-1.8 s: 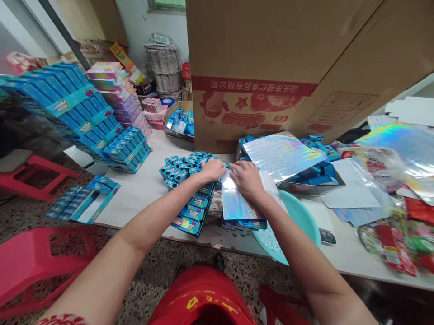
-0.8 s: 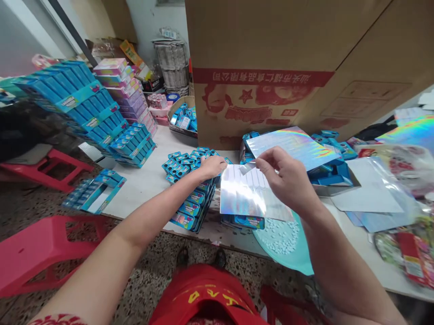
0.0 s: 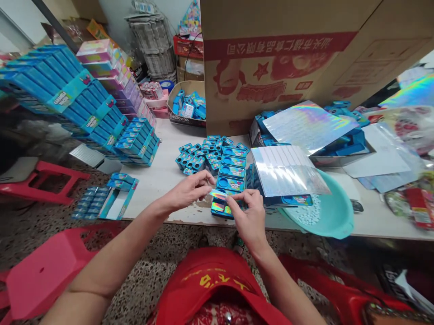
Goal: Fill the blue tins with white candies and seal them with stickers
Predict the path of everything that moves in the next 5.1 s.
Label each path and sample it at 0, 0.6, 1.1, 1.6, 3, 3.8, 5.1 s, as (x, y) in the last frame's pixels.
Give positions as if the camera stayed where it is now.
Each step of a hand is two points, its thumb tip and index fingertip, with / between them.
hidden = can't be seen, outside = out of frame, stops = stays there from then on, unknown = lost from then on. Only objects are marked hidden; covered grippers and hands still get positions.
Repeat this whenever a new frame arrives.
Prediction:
holographic sticker strip: hidden hidden hidden hidden (298, 145) (224, 179) (249, 178)
left hand: (212, 189)/(215, 186) (213, 195)/(215, 187) (256, 151)/(250, 147) (251, 151)/(250, 154) (261, 147)/(254, 147) (217, 176)/(216, 174) (278, 152)/(266, 150)
right hand: (230, 195)/(231, 200) (234, 192)/(241, 190) (280, 148)/(272, 143) (258, 149)/(253, 148) (313, 137)/(312, 141) (233, 180)/(234, 185) unknown

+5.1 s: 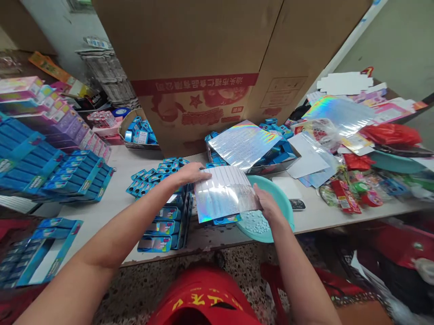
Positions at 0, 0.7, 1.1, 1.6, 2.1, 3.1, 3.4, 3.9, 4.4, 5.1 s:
holographic sticker sheet with white backing: (225, 192) (251, 166) (231, 182) (246, 207) outside outside outside outside (236, 236) (236, 210)
left hand: (211, 174)/(205, 173) (211, 139)/(208, 136) (205, 156)/(200, 154) (184, 187)/(177, 184) outside outside outside (109, 311)/(115, 307) (183, 185)/(180, 192) (191, 172)/(193, 177)

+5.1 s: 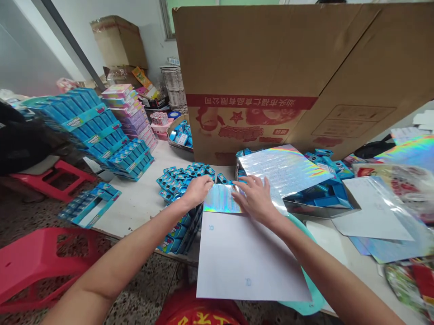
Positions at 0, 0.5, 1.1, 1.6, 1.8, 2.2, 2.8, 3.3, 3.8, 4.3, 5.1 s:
holographic sticker sheet with white backing: (245, 242) (238, 238) (234, 233) (225, 226) (225, 226) (225, 226) (225, 226) (225, 226) (225, 226) (233, 222) (232, 227)
holographic sticker strip: hidden hidden (239, 198) (216, 190) (201, 194) (187, 195) (183, 202) (187, 203) stops
left hand: (211, 184)/(212, 189) (211, 183)/(214, 189) (215, 178)/(216, 179) (206, 188)/(204, 191) (187, 175)/(192, 177) (175, 192)/(175, 195) (170, 195)/(172, 192) (172, 195)/(182, 188) (222, 162)/(223, 168) (223, 187)/(228, 183) (225, 182)/(226, 182)
right hand: (233, 191)/(232, 184) (227, 194)/(225, 191) (246, 193)/(248, 194) (217, 193)/(220, 194) (206, 192)/(210, 194) (185, 195)/(187, 195) (183, 201)/(185, 203) (188, 202)/(195, 201) (194, 203)/(196, 199) (181, 218)/(186, 201) (233, 188)/(234, 187)

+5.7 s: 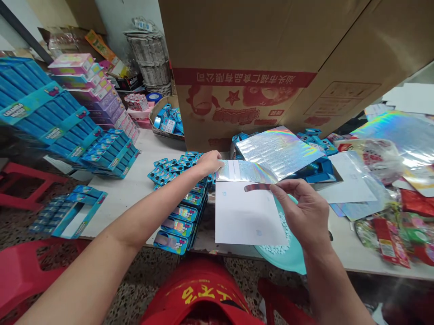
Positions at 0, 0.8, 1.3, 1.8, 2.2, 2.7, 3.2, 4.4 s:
holographic sticker sheet with white backing: (247, 202) (237, 202) (237, 202) (237, 202) (237, 202) (248, 205) stops
holographic sticker strip: (257, 187) (196, 179) (191, 186) (192, 188) (194, 188) (194, 188) (194, 188) hidden
left hand: (221, 165)/(221, 161) (183, 178)/(187, 176) (179, 183)/(182, 180) (179, 194)/(187, 186) (213, 141)/(211, 142) (228, 167)/(230, 165) stops
right hand: (272, 185)/(275, 188) (198, 180)/(200, 181) (195, 187)/(194, 191) (196, 186)/(198, 181) (233, 167)/(233, 166) (248, 162)/(245, 155) (244, 167)/(244, 159) (271, 159)/(276, 162)

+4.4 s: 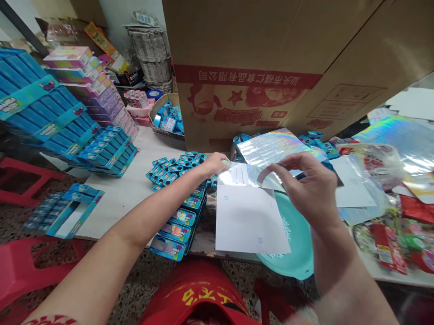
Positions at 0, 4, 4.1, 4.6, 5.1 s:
holographic sticker sheet with white backing: (248, 208) (267, 228) (267, 228) (345, 232) (308, 251)
left hand: (229, 169)/(231, 166) (129, 176)/(130, 168) (149, 178)/(149, 171) (325, 245)/(312, 211) (289, 225)/(291, 222)
right hand: (276, 165)/(282, 168) (301, 209)/(300, 208) (298, 201)/(290, 206) (345, 245)/(336, 238) (342, 219)/(341, 196)

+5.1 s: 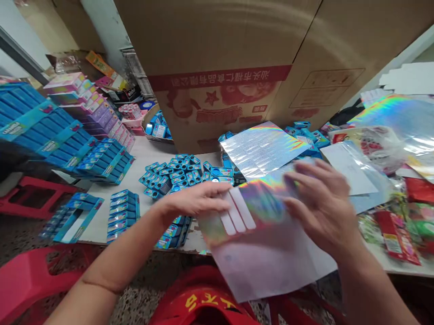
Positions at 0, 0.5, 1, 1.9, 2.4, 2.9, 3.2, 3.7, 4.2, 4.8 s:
holographic sticker sheet with white backing: (264, 235) (198, 228) (162, 245) (161, 238) (159, 236) (159, 232) (166, 229) (176, 220) (168, 216) (159, 209)
holographic sticker strip: hidden hidden hidden hidden hidden (174, 204) (186, 212) (201, 212) (211, 212) (210, 221)
left hand: (234, 208)/(244, 207) (175, 192)/(174, 192) (157, 202)/(158, 208) (173, 189)/(173, 195) (175, 189)/(175, 194) (179, 188)/(179, 193) (185, 186)/(185, 191) (194, 181)/(195, 185) (195, 181)/(199, 182) (205, 221)/(209, 225)
right hand: (285, 198)/(287, 177) (209, 181)/(213, 181) (176, 200)/(176, 195) (185, 200)/(183, 190) (184, 200)/(183, 189) (176, 213)/(178, 210) (194, 203)/(196, 205) (206, 204)/(213, 207) (217, 207)/(223, 208) (217, 224)/(220, 225)

